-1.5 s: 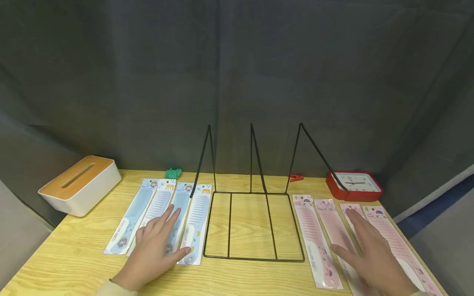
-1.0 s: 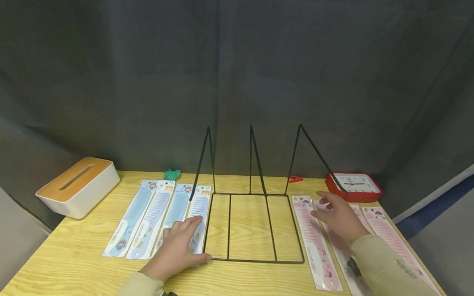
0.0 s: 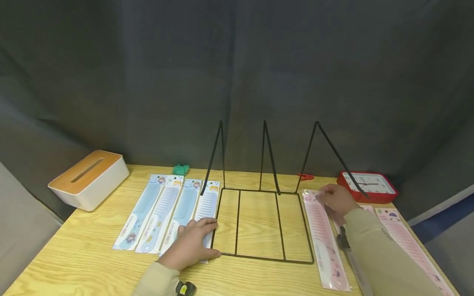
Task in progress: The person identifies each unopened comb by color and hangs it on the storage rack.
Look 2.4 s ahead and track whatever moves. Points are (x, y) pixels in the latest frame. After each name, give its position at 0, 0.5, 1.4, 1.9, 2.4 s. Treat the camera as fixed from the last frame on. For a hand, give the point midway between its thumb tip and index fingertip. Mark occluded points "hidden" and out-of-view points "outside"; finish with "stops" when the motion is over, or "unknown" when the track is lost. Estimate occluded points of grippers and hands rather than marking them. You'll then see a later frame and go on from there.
pink wide-tooth comb in packet: (326, 239) (308, 237) (277, 250) (271, 218) (265, 173)
right hand: (322, 194) (316, 183) (292, 194) (283, 168) (275, 131)

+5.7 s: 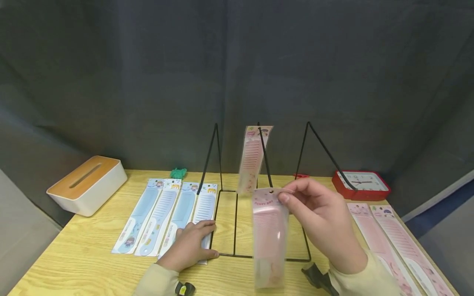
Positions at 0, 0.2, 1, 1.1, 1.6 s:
pink fine-tooth comb in packet: (270, 238) (270, 235) (258, 180) (257, 176) (258, 169)
right hand: (287, 194) (287, 191) (275, 142) (274, 138) (274, 133)

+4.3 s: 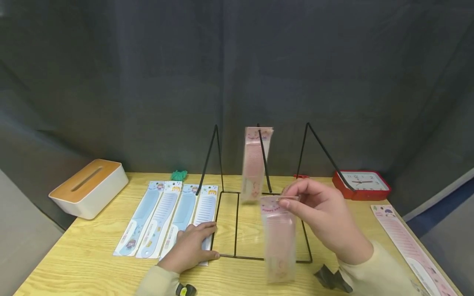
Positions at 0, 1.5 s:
pink fine-tooth comb in packet: (280, 238) (256, 168)
right hand: (288, 199) (275, 140)

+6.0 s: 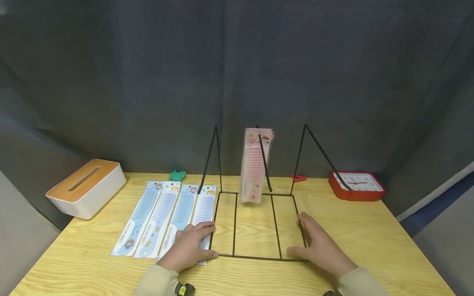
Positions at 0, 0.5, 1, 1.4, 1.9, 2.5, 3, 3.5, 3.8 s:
blue wide-tooth comb in packet: (204, 222) (204, 222) (204, 222) (202, 223) (199, 233) (200, 241) (208, 241) (213, 199) (215, 168)
left hand: (225, 237) (225, 238) (214, 196) (214, 190) (217, 193) (211, 193) (205, 197) (213, 164) (219, 140)
right hand: (298, 227) (299, 238) stops

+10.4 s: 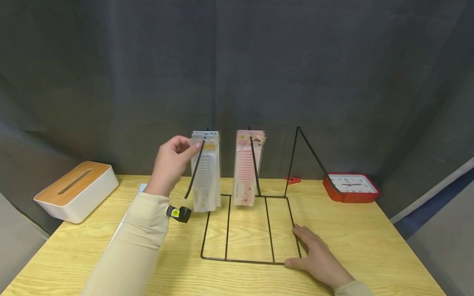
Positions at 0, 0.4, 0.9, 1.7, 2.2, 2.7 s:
blue fine-tooth comb in packet: hidden hidden (139, 216) (142, 245) (179, 235) (187, 232)
left hand: (206, 146) (202, 146) (157, 184) (169, 204) (186, 204) (194, 191)

